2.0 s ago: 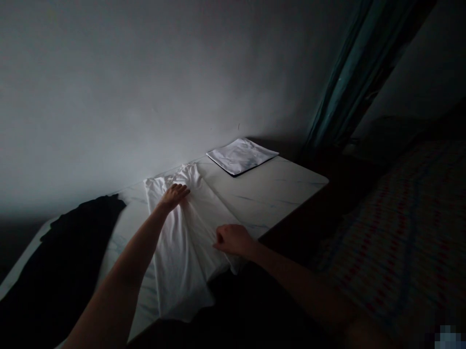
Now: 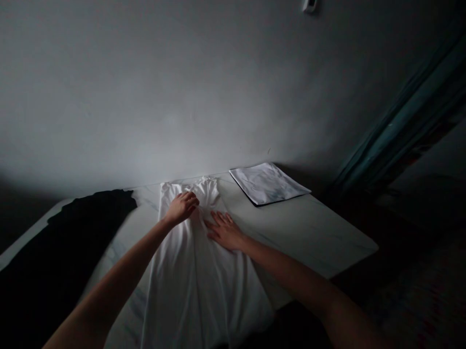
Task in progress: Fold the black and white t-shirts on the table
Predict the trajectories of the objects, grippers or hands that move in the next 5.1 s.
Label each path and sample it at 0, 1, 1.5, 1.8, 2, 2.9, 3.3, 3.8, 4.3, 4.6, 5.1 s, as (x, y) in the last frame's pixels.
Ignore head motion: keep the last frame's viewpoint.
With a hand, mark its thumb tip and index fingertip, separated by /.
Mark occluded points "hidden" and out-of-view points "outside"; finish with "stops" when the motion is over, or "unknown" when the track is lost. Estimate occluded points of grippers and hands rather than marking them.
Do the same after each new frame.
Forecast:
white t-shirt: (200, 264) (199, 244) (200, 244) (200, 244) (199, 240) (200, 244) (196, 239) (195, 238) (199, 239) stops
left hand: (194, 207)/(197, 207) (188, 216)/(188, 211) (202, 208)/(203, 201) (210, 201)/(203, 198) (207, 198)/(205, 199) (188, 210)/(188, 204) (170, 185)/(173, 185) (169, 184)/(167, 180) (194, 185)/(193, 184) (203, 185)/(201, 183) (195, 191)/(195, 184)
right hand: (207, 235)/(204, 222) (191, 195)/(187, 195) (212, 179)/(208, 183) (211, 177)/(207, 181) unknown

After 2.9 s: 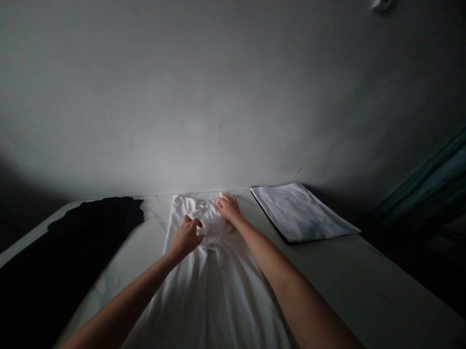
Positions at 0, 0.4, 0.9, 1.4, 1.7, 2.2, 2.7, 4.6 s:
white t-shirt: (211, 281) (205, 271) (205, 270) (209, 271) (213, 267) (212, 272) (209, 317) (206, 235)
left hand: (201, 234)/(201, 225) (183, 198)/(186, 198) (183, 197)/(181, 192) (210, 202)/(209, 200) (220, 202)/(217, 199) (211, 210)/(211, 201) (210, 255)/(216, 236) (178, 196)/(179, 200)
right hand: (216, 204)/(215, 202) (199, 207)/(202, 207) (196, 207)/(199, 201) (230, 196)/(233, 193) (231, 193)/(229, 192) (217, 223)/(219, 211) (208, 275)/(218, 244) (230, 196)/(229, 198)

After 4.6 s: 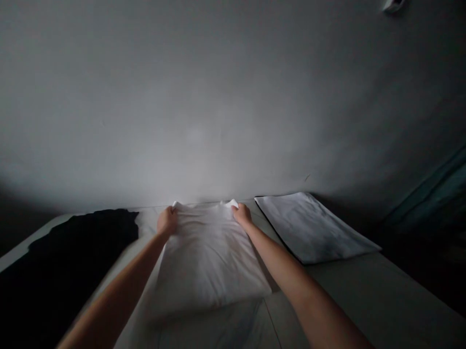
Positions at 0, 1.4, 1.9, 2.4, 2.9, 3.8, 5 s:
white t-shirt: (208, 252) (211, 269) (226, 340) (222, 315) (302, 346) (400, 253) (308, 227)
left hand: (177, 207)/(179, 212) (172, 305)/(172, 289) (221, 316)/(220, 280) unknown
right hand: (233, 206)/(233, 208) (255, 279)/(258, 262) (227, 298)/(222, 269) (240, 230)/(246, 228) (274, 237)/(274, 239) (363, 179)/(364, 180) (304, 196)/(305, 195)

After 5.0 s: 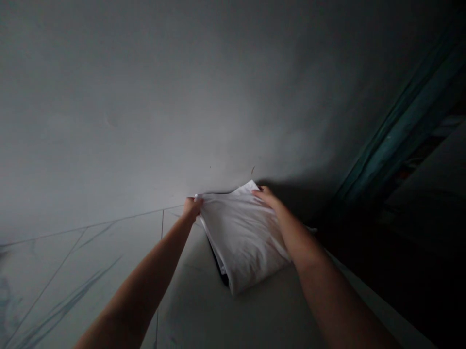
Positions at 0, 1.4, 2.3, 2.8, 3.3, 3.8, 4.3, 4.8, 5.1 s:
left hand: (204, 200)/(198, 200) (233, 264)/(230, 256) (227, 215)/(212, 201) (204, 226)/(195, 208) outside unknown
right hand: (251, 193)/(254, 191) (277, 221)/(280, 215) (242, 196)/(246, 189) unknown

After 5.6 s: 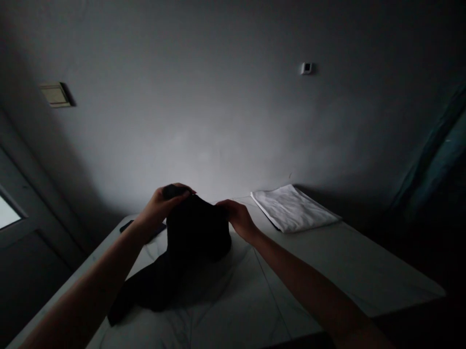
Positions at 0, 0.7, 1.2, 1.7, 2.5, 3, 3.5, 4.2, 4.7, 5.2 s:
black t-shirt: (186, 257) (182, 263) (183, 240) (191, 245) (204, 185) (198, 234) (214, 246) (219, 261) (221, 261) (221, 267)
left hand: (191, 195)/(191, 195) (187, 215)/(191, 214) (129, 195)/(125, 195) (141, 206)/(137, 209) (143, 152)/(136, 145) unknown
right hand: (218, 216)/(215, 213) (207, 233)/(211, 228) (243, 203)/(245, 201) (246, 207)/(243, 204) (263, 103)/(270, 110) (317, 202)/(307, 196) (253, 177)/(253, 180) (237, 199)/(238, 202) (235, 215)/(236, 210) (265, 212)/(265, 209)

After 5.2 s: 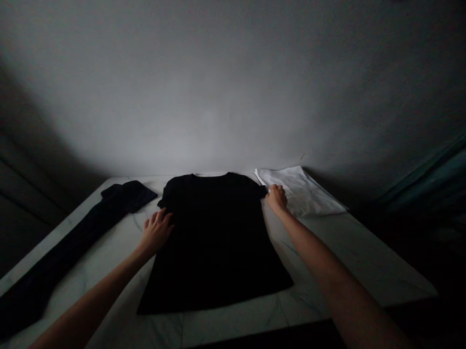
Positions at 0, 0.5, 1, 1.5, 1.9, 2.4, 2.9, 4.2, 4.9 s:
black t-shirt: (213, 238) (213, 231) (215, 233) (214, 234) (214, 234) (214, 234) (214, 234) (199, 222) (199, 224)
left hand: (170, 224)/(171, 214) (157, 286)/(159, 275) (141, 302)/(149, 290) (215, 202)/(208, 192) (211, 205)/(204, 195) (192, 195)/(189, 187) (183, 184)/(186, 180) (252, 181)/(251, 177) (255, 181)/(250, 174)
right hand: (271, 192)/(270, 189) (277, 257)/(275, 247) (290, 273)/(280, 263) (221, 195)/(228, 186) (224, 198)/(230, 190) (232, 192)/(232, 184) (233, 180)/(231, 174) (264, 183)/(258, 181) (264, 180)/(263, 177)

